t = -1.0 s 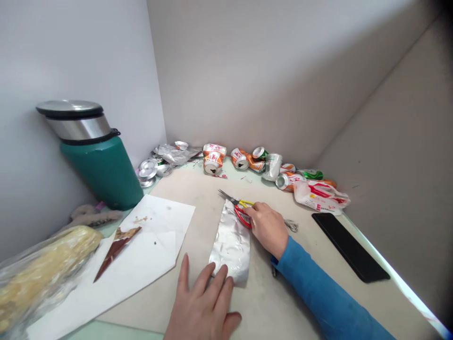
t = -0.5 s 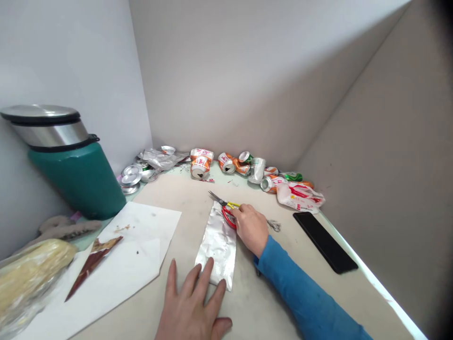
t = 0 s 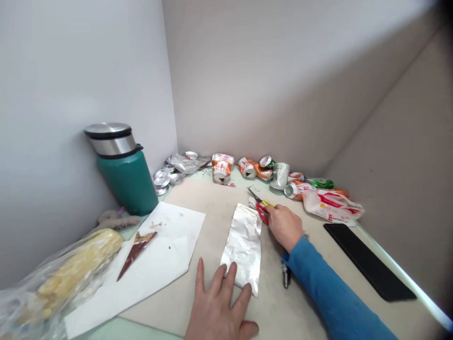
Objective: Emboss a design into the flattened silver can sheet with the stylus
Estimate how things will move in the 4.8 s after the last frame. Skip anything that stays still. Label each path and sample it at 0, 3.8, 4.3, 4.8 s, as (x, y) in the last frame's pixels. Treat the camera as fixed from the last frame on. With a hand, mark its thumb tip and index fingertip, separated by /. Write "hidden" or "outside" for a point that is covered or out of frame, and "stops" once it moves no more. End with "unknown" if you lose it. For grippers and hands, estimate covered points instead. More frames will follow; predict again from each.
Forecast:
white tissue: hidden (348, 181) (321, 190) (252, 258)
red and white tissue pack: (333, 206) (327, 206) (323, 213) (323, 213)
right hand: (271, 214)/(267, 215) (369, 165)/(376, 164) (330, 186)/(330, 183) (243, 273)/(239, 278)

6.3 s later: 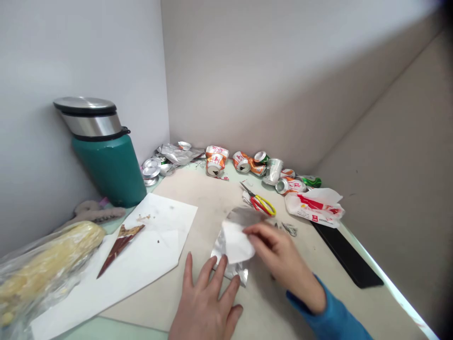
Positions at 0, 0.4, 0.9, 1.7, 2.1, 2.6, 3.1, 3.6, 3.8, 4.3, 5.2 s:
flattened silver can sheet: (231, 255) (228, 246) (232, 241) (231, 238) (227, 231) (236, 232) (227, 241) (227, 243) (229, 248) (236, 266) (236, 263)
white tissue: (238, 242) (247, 235) (238, 208) (245, 223) (254, 227) (230, 256) (177, 247) (216, 278) (216, 289) hidden hidden
left hand: (242, 301)/(239, 277) (243, 303)/(239, 278) (243, 301)/(239, 278) (226, 293)/(239, 268) (239, 272)/(241, 235) (233, 270)/(243, 256) (195, 237)/(188, 232) (210, 268)/(222, 271) (212, 267)/(232, 269) (229, 256)/(230, 253) (218, 298)/(235, 299)
right hand: (251, 236)/(244, 234) (234, 243)/(232, 248) (235, 208)/(235, 210) (248, 228)/(246, 231) (257, 248)/(250, 249) (235, 297)/(221, 276) (242, 287)/(232, 277) (240, 280)/(232, 280) (249, 273)/(248, 286) (269, 265)/(275, 280) (257, 223)/(246, 224)

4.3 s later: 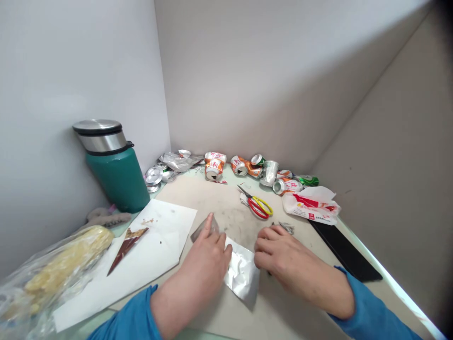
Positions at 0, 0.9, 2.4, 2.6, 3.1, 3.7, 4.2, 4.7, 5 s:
flattened silver can sheet: (234, 263) (234, 260) (235, 255) (236, 255) (236, 255) (236, 255) (235, 247) stops
dark gray stylus pen: (268, 253) (268, 253) (268, 253) (268, 253) (261, 228) (243, 179) (252, 197) (247, 197) (244, 199)
left hand: (226, 254)/(228, 251) (215, 290)/(232, 292) (239, 282)/(228, 220) (242, 280)/(230, 231) (243, 281)/(234, 234) (239, 275)/(235, 234) (233, 268)/(235, 233) (232, 257)/(229, 240) (233, 258)/(230, 240)
right hand: (262, 260)/(268, 273) (252, 223)/(243, 224) (249, 210)/(247, 212) (274, 226)/(267, 228) (283, 244)/(276, 249) (261, 204)/(252, 218) (239, 220)/(238, 221) stops

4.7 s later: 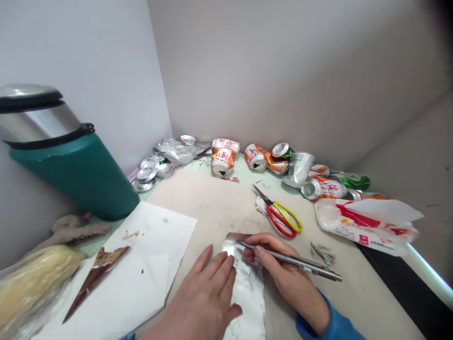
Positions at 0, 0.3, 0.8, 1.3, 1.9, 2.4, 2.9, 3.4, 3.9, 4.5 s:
dark gray stylus pen: (289, 259) (292, 265) (292, 267) (346, 275) (294, 273) (297, 274) (292, 274) (291, 274) (291, 274) (291, 278)
left hand: (241, 305)/(238, 270) (242, 305)/(239, 271) (246, 312)/(241, 270) (251, 318)/(244, 273) (251, 320)/(243, 270) (252, 322)/(245, 272) (251, 323)/(243, 271) (252, 322)/(243, 271) (249, 328)/(237, 262) (251, 326)/(239, 261)
right hand: (253, 245)/(246, 245) (249, 247)/(247, 247) (246, 249)/(247, 256) (286, 244)/(284, 248) (244, 252)/(246, 262) (246, 253)/(248, 263) (242, 255)/(244, 264) (240, 255)/(244, 265) stops

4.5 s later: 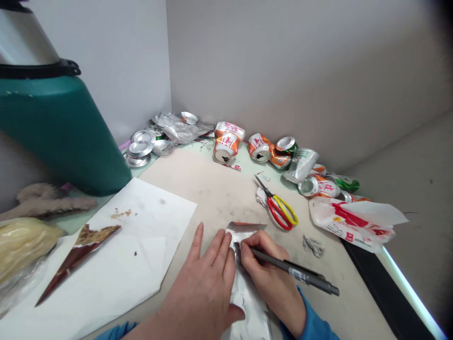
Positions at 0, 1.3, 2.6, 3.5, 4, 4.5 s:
flattened silver can sheet: (245, 284) (245, 284) (245, 284) (245, 284) (255, 290) (256, 292)
dark gray stylus pen: (287, 267) (291, 272) (297, 276) (304, 276) stops
left hand: (248, 310)/(239, 249) (248, 310)/(238, 250) (247, 309)/(236, 252) (250, 311)/(236, 255) (247, 290)/(236, 259) (246, 289)/(248, 253)
right hand: (242, 246)/(246, 256) (246, 247)/(249, 257) (251, 249)/(255, 259) (256, 251)/(260, 261) (259, 252)/(265, 263) (259, 254)/(264, 264)

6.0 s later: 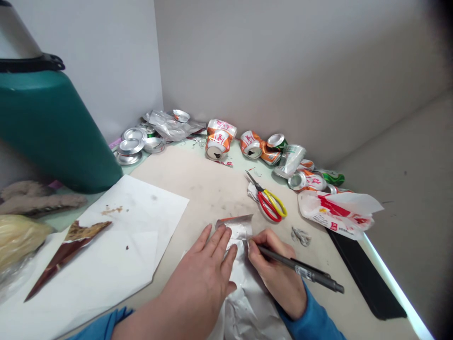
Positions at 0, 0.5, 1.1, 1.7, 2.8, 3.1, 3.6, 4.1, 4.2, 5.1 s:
dark gray stylus pen: (293, 264) (293, 264) (296, 266) (296, 267) (302, 268) (301, 268) (303, 269) (304, 270) (304, 270) (306, 274)
left hand: (237, 280)/(237, 245) (237, 280)/(237, 245) (237, 282)/(236, 247) (239, 281)/(237, 248) (241, 290)/(235, 250) (245, 298)/(236, 250) (245, 300)/(235, 250) unknown
right hand: (250, 244)/(254, 253) (251, 243)/(254, 253) (252, 243)/(256, 252) (252, 243)/(257, 253) (257, 245)/(261, 254) (257, 243)/(261, 253) (258, 245)/(263, 255) (258, 245)/(263, 256) stops

